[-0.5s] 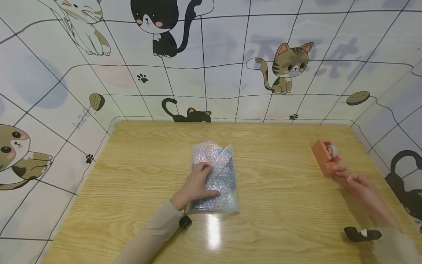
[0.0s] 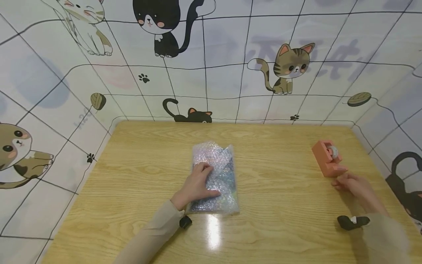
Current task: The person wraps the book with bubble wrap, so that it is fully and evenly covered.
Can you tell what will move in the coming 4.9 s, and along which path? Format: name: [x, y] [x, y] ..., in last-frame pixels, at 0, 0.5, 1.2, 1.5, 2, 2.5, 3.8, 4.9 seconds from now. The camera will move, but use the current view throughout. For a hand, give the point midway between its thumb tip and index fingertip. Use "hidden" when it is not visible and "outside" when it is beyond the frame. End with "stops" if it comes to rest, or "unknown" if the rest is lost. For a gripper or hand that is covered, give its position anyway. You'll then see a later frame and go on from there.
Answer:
small piece of clear tape: hidden [335, 183] [305, 168] [290, 158] [255, 158] [230, 164] [218, 169] hidden
right hand: [338, 181] [339, 183] [310, 166] [293, 162] [261, 161] [235, 167] [225, 173] [227, 178]

